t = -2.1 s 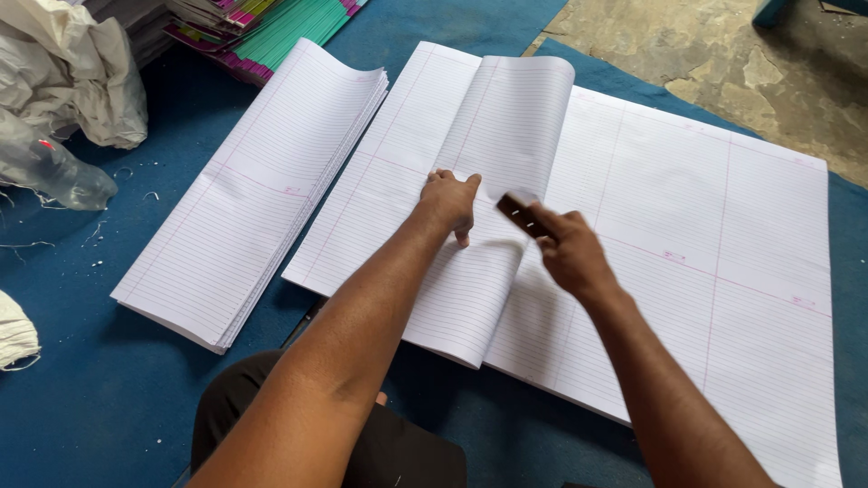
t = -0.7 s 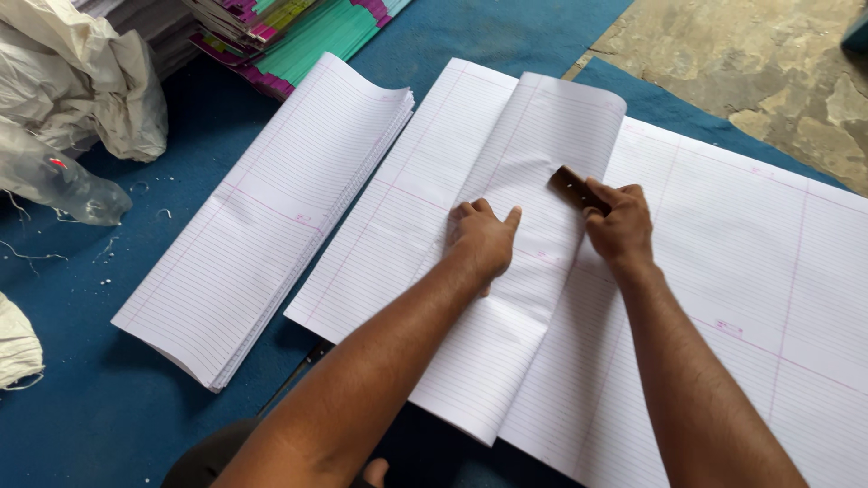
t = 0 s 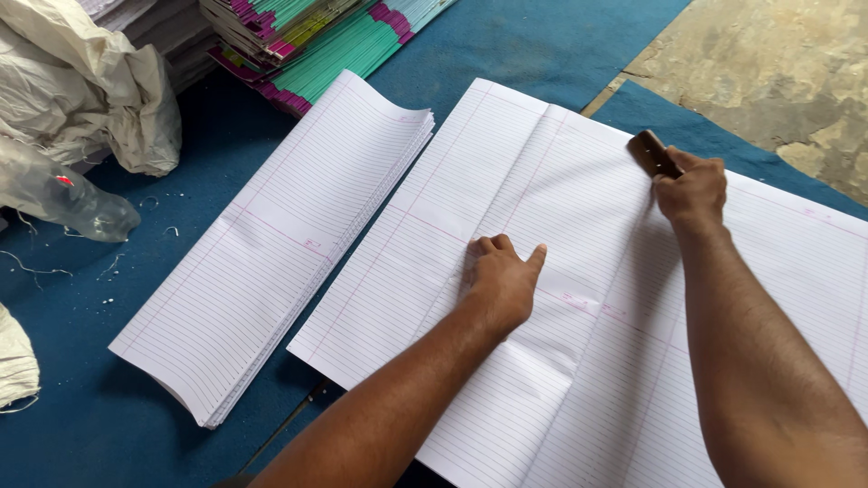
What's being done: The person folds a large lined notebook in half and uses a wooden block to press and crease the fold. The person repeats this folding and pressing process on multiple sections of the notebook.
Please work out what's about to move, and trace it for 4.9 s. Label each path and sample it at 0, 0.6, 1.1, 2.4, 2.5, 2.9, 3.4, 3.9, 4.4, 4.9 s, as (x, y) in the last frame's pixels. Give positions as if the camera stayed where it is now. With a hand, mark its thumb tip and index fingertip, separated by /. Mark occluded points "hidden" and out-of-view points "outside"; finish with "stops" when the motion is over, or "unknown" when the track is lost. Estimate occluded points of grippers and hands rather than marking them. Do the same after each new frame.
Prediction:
brown wooden block: (655, 157) (651, 157) (621, 209) (540, 402) (530, 424) outside outside (629, 475) outside outside
folded section of lined paper: (549, 291) (547, 287) (541, 291) (530, 290) (530, 289) (536, 295) (533, 288) (532, 292) (520, 309) (512, 298)
left hand: (503, 290)/(540, 245) (510, 288)/(540, 242) (483, 329)/(527, 243) (498, 330)/(476, 240) (497, 331)/(474, 241) (498, 334)/(477, 250) (493, 329)/(478, 265) (487, 321)/(496, 287) (562, 410)/(538, 345) (550, 375)/(550, 312)
right hand: (658, 181)/(672, 150) (653, 182)/(664, 150) (626, 233)/(632, 201) (557, 417)/(550, 378) (549, 436)/(540, 396) outside/(499, 472) outside outside/(635, 448) outside outside

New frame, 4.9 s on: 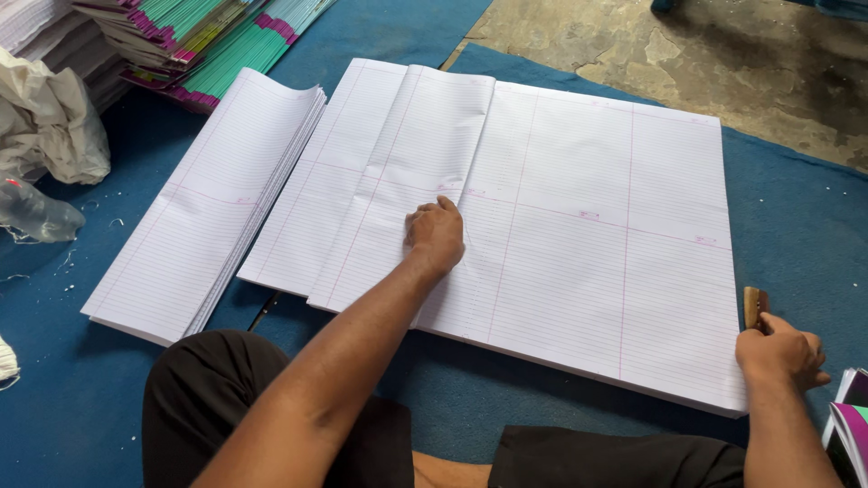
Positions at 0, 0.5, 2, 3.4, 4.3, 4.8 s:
brown wooden block: (754, 313) (749, 336) stops
folded section of lined paper: (407, 190) (433, 188) (442, 191) (202, 169) (198, 198) (204, 199)
left hand: (446, 237)/(437, 196) (458, 219)/(450, 196) (402, 203)/(390, 199) (164, 172)/(155, 156) (154, 215)/(142, 204) (163, 214)/(147, 207)
right hand: (760, 339)/(766, 320) (714, 284)/(720, 264) (473, 234)/(487, 241) (209, 220)/(236, 214) (199, 260)/(239, 247) (190, 261)/(250, 247)

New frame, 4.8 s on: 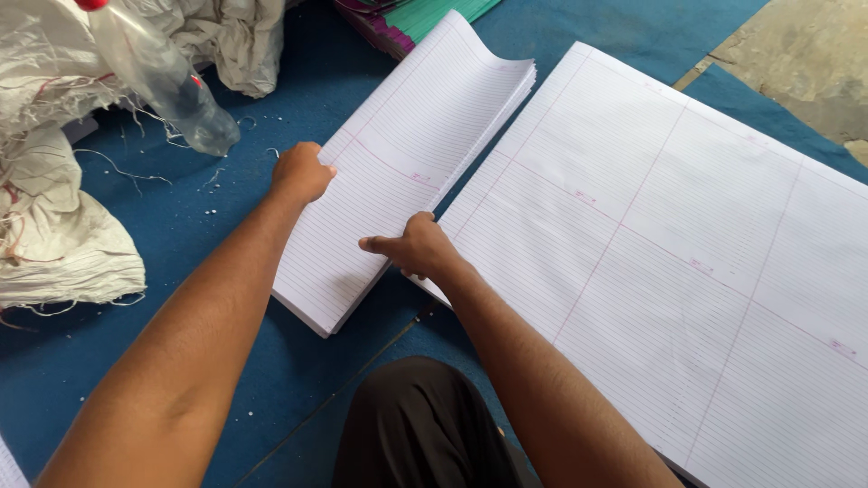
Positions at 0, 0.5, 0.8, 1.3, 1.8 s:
left hand: (334, 167)/(318, 152) (408, 153)/(411, 117) (526, 263)/(538, 239) (575, 352)/(567, 274) (568, 338)/(571, 283)
right hand: (365, 243)/(421, 241) (474, 211)/(482, 205) (547, 292)/(551, 266) (650, 373)/(656, 352) (787, 458)/(805, 438)

